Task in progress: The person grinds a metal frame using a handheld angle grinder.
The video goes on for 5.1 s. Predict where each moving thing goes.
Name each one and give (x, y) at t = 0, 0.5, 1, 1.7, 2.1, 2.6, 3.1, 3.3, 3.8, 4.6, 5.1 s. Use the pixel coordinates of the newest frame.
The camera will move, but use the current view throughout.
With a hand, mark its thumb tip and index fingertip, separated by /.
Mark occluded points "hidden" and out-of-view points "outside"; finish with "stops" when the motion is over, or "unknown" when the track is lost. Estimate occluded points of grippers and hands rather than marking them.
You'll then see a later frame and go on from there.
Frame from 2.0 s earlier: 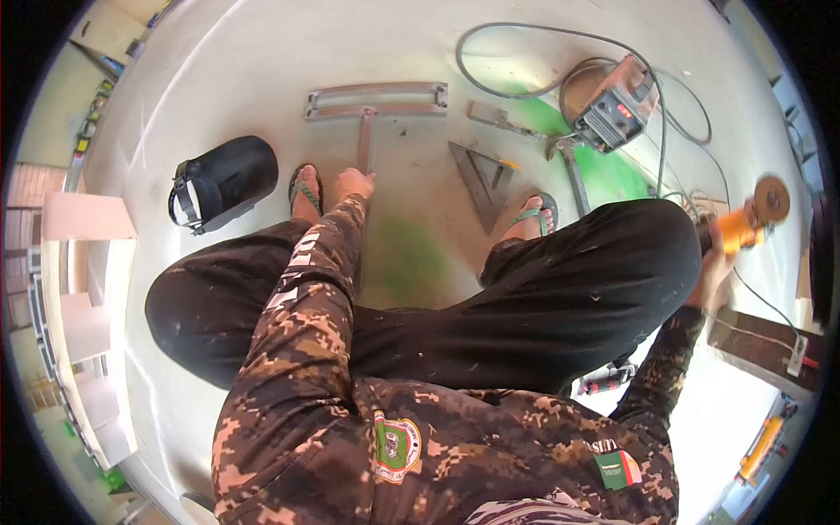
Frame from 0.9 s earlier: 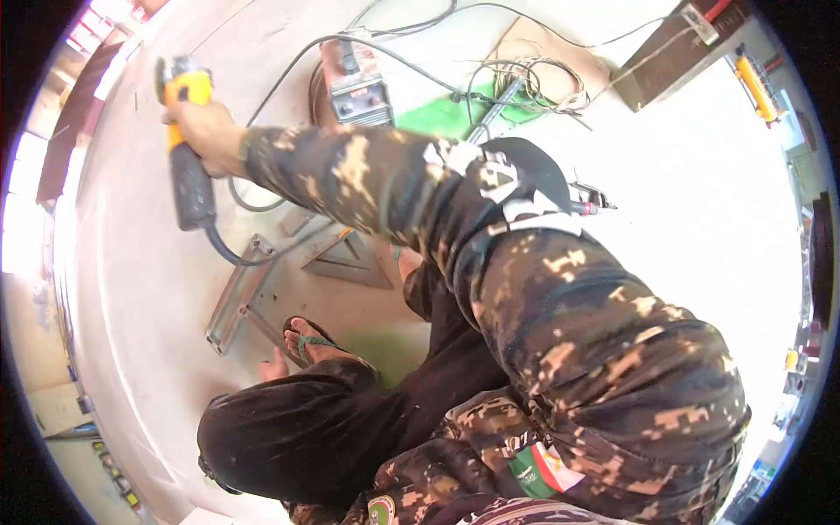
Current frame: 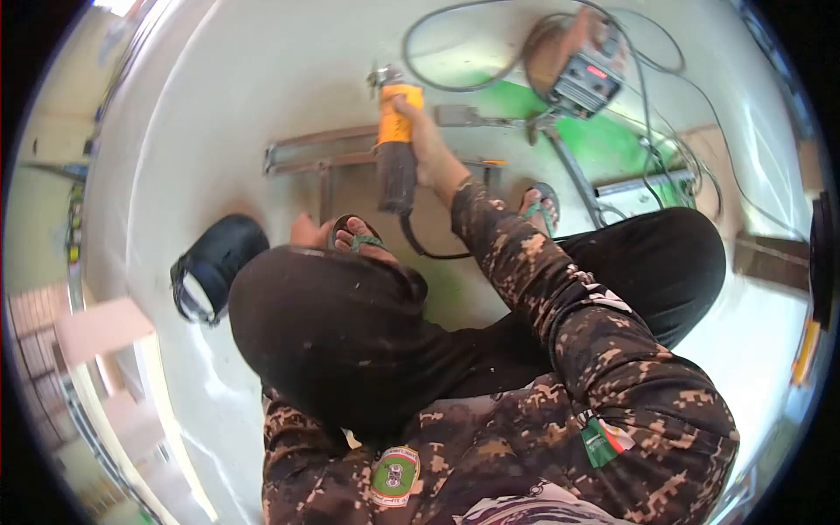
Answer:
yellow and black angle grinder: (398, 134) (399, 84) (329, 16) (315, 80) (460, 119) (449, 117) (446, 125) (450, 126) (436, 112) (444, 121) (433, 129)
left hand: (331, 222)/(311, 219) (417, 178)/(388, 163) (347, 54)/(344, 50) (347, 121)/(342, 117) (480, 165)/(478, 154) (483, 160)/(477, 150) (478, 171)/(475, 159) (493, 166)/(474, 159) (476, 151)/(446, 152) (490, 158)/(457, 150) (481, 153)/(472, 147)
right hand: (391, 102)/(381, 119) (409, 46)/(388, 69) (386, 137)/(379, 114) (388, 76)/(368, 100) (458, 91)/(451, 106) (433, 101)/(462, 110) (434, 134)/(439, 126) (440, 140)/(452, 128) (418, 118)/(449, 110) (430, 137)/(443, 120) (431, 149)/(447, 126)

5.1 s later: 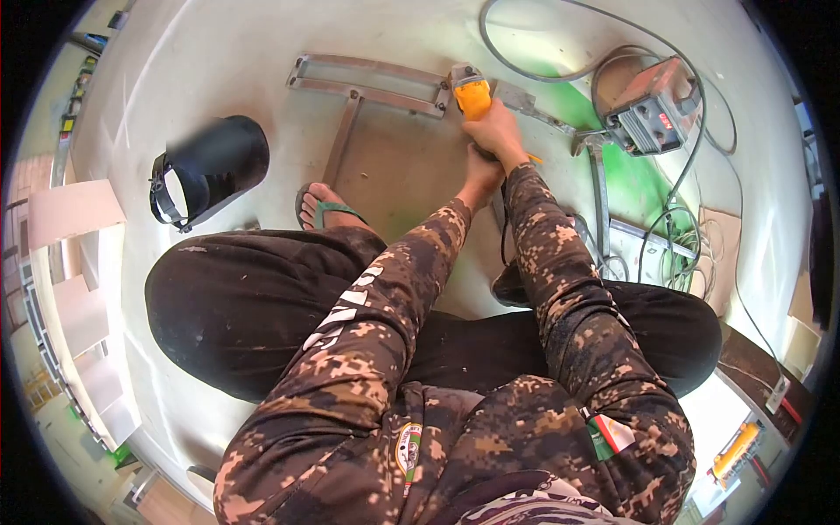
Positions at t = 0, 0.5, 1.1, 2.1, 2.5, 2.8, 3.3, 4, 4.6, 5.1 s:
yellow and black angle grinder: (476, 106) (475, 108) (472, 107) (469, 102) (469, 95) (467, 93) (464, 94) (469, 101) (461, 96) (460, 98)
left hand: (518, 149)/(509, 139) (516, 148)/(508, 140) (516, 148)/(503, 137) (515, 142)/(499, 133) (517, 134)/(494, 120) (514, 125)/(494, 114) (508, 119)/(491, 110) (516, 133)/(496, 119) (511, 125)/(491, 113) (504, 124)/(488, 116)
right hand: (466, 124)/(488, 108) (464, 123)/(485, 109) (461, 123)/(480, 111) (461, 117)/(480, 105) (459, 112)/(479, 96) (460, 109)/(476, 87) stops

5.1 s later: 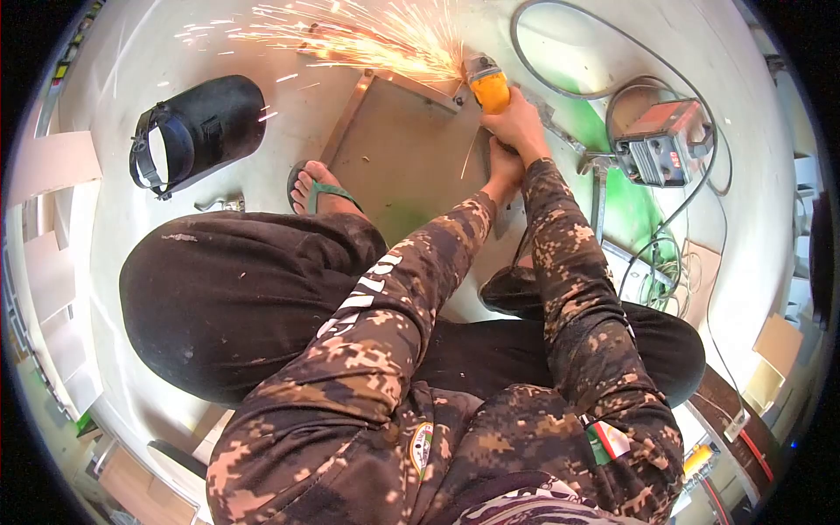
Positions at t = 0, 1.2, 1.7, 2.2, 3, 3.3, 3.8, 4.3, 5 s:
yellow and black angle grinder: (493, 100) (498, 136) (493, 134) (492, 133) (487, 131) (488, 130) (489, 136) stops
left hand: (534, 136)/(517, 124) (538, 182)/(522, 160) (525, 182)/(512, 166) (523, 181)/(504, 161) (519, 182)/(495, 167) (520, 184)/(505, 164) (523, 185)/(508, 170) (528, 192)/(499, 178) (525, 188)/(502, 176)
right hand: (487, 116)/(506, 95) (486, 151)/(506, 130) (477, 148)/(497, 131) (476, 145)/(496, 130) (472, 144)/(492, 129) (471, 143)/(493, 128) (473, 150)/(493, 134) stops

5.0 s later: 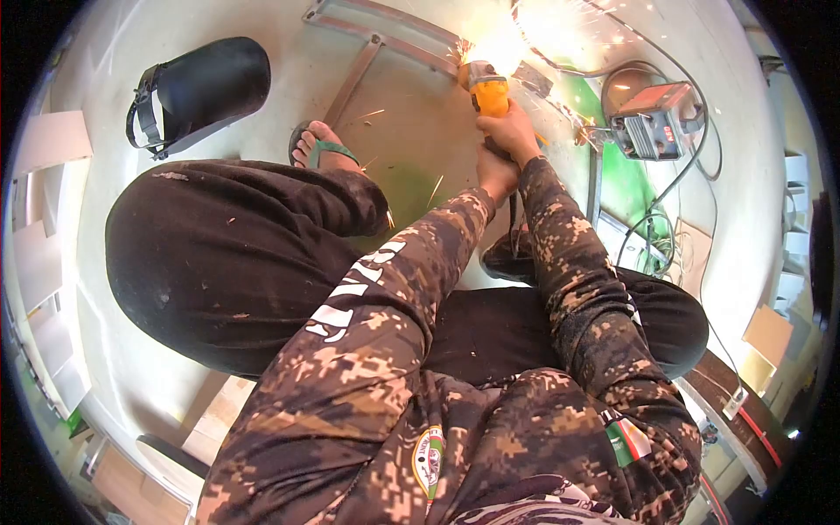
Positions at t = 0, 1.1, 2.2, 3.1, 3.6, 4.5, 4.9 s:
left hand: (529, 153)/(505, 143) (524, 152)/(507, 135) (523, 143)/(511, 132) (528, 145)/(517, 131) (523, 129)/(514, 116) (532, 147)/(513, 125) (537, 157)/(512, 138)
right hand: (479, 120)/(493, 107) (476, 111)/(496, 100) (474, 110)/(496, 98) (483, 106)/(505, 95) (477, 102)/(499, 88) (484, 113)/(505, 99) (481, 124)/(497, 108)

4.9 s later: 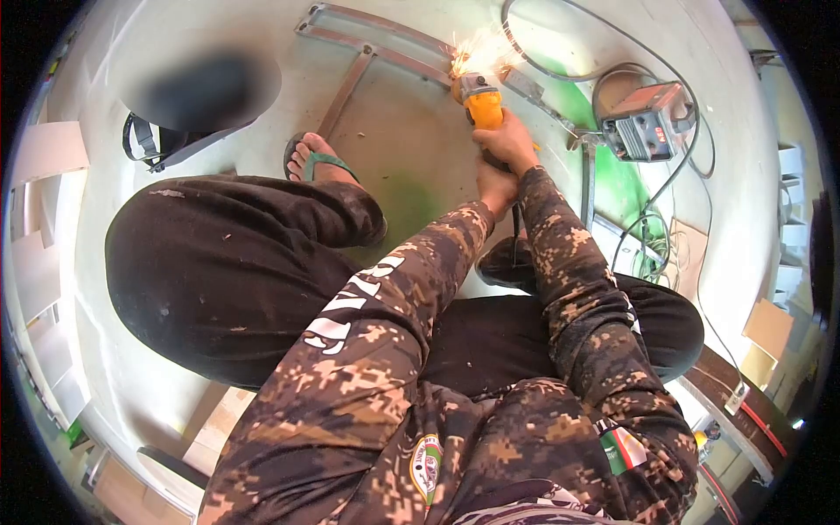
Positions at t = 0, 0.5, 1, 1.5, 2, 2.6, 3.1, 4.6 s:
yellow and black angle grinder: (487, 115) (483, 114) (484, 112) (482, 111) (482, 109) (482, 104) stops
left hand: (532, 164)/(506, 145) (529, 161)/(504, 150) (529, 155)/(511, 150) (528, 158)/(498, 146) (529, 158)/(500, 147) (521, 152)/(506, 137) (517, 153)/(506, 138) (515, 143)/(504, 128)
right hand: (476, 133)/(491, 117) (473, 130)/(487, 113) (474, 128)/(487, 113) (470, 126)/(483, 111) (469, 125)/(482, 113) (470, 118)/(492, 103) stops

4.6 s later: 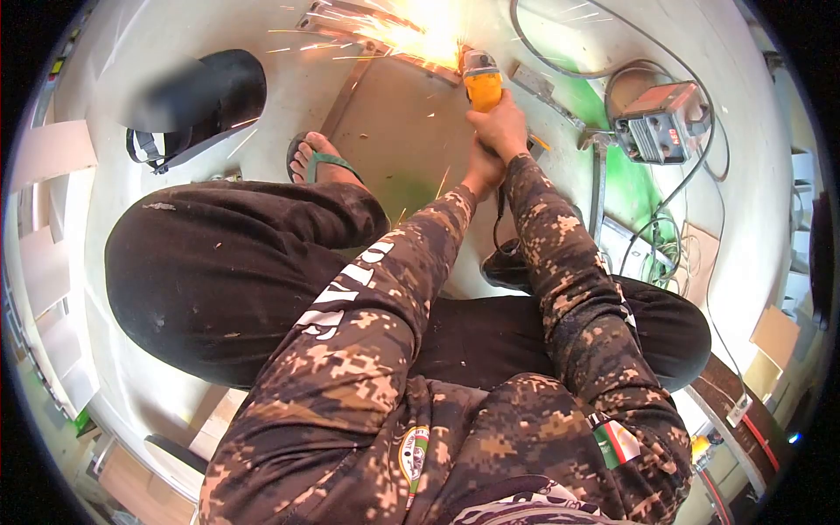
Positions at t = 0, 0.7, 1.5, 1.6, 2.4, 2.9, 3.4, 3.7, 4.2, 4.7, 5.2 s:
yellow and black angle grinder: (484, 97) (501, 107) (488, 105) (488, 108) (498, 108) (487, 104) (509, 89) (524, 86) (479, 83) (409, 87) (408, 91)
left hand: (522, 143)/(511, 127) (549, 157)/(511, 144) (543, 155)/(517, 143) (540, 152)/(514, 141) (540, 156)/(512, 143) (534, 149)/(514, 137) (285, 122)/(282, 114) (336, 126)/(317, 120) (342, 128)/(334, 116) (394, 80)/(418, 103) (406, 81)/(428, 97)
right hand: (471, 114)/(497, 98) (490, 100)/(508, 102) (477, 98)/(496, 100) (476, 103)/(495, 103) (483, 101)/(503, 106) (476, 100)/(497, 103) (492, 85)/(507, 75) (506, 82)/(525, 74) (459, 81)/(477, 70) (393, 86)/(417, 76) (399, 94)/(417, 73)

